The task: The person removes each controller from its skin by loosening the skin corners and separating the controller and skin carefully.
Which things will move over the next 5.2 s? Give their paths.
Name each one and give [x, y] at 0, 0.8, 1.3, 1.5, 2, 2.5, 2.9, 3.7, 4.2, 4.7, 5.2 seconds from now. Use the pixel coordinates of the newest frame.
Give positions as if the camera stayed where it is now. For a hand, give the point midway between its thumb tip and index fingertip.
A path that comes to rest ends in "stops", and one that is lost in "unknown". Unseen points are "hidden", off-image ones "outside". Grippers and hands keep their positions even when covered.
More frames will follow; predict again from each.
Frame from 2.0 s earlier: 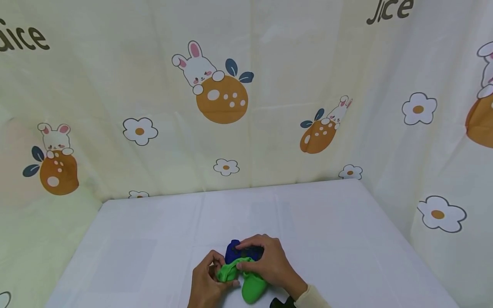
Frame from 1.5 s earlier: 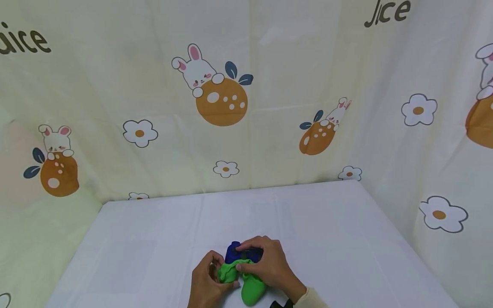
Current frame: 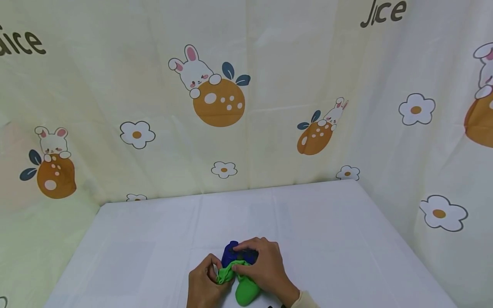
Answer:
green silicone controller skin: [237, 272] [237, 273] [236, 279] [235, 280] [230, 285] [232, 283] [234, 280] [233, 283] [234, 286] [225, 287] [223, 286]
blue game controller: [240, 255] [243, 252] [242, 254] [240, 254] [255, 254] stops
left hand: [237, 269] [235, 270] [227, 271] [226, 272] [225, 279] [224, 283] [222, 283] [227, 280] [222, 281] [216, 284] [211, 279]
right hand: [241, 254] [243, 253] [241, 255] [237, 262] [228, 267] [232, 262] [235, 256] [232, 261] [232, 263] [237, 262] [242, 266]

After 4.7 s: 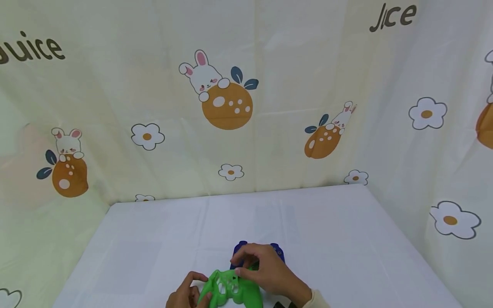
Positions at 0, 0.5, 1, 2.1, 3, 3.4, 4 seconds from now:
green silicone controller skin: [230, 287] [228, 286] [235, 287] [243, 288] [238, 289] [230, 289] [228, 289]
left hand: [221, 283] [216, 278] [237, 276] [252, 269] [243, 274] [210, 277] [215, 284]
right hand: [242, 263] [247, 267] [260, 281] [267, 294] [269, 298] [262, 295] [259, 295]

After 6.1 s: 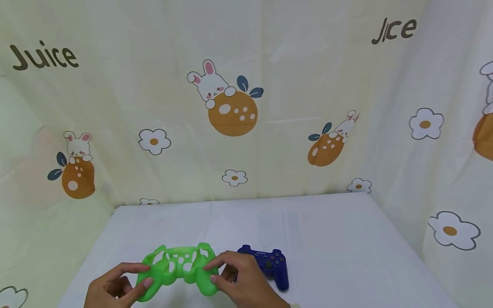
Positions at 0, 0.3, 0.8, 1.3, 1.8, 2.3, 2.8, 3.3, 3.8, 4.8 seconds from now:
green silicone controller skin: [180, 266] [166, 259] [159, 258] [168, 264] [171, 268] stops
left hand: [163, 267] [151, 260] [147, 259] [159, 263] [162, 266] [162, 263] [181, 235] [230, 236] [247, 242] [257, 256]
right hand: [217, 270] [202, 262] [191, 259] [197, 267] [199, 270] [200, 270] [208, 243] [250, 240] [267, 241] [277, 261]

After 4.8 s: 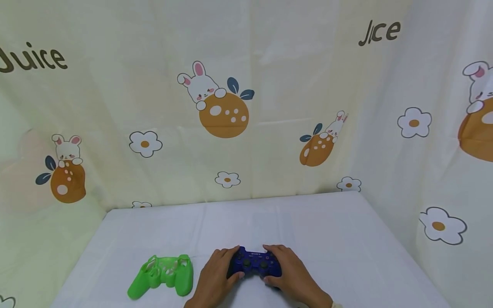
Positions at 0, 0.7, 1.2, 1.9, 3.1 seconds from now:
blue game controller: [255, 261] [259, 260] [264, 260] [267, 260] [278, 260]
left hand: [250, 256] [254, 256] [259, 255] [262, 255] [267, 260]
right hand: [270, 260] [276, 259] [281, 259] [284, 259] [294, 258]

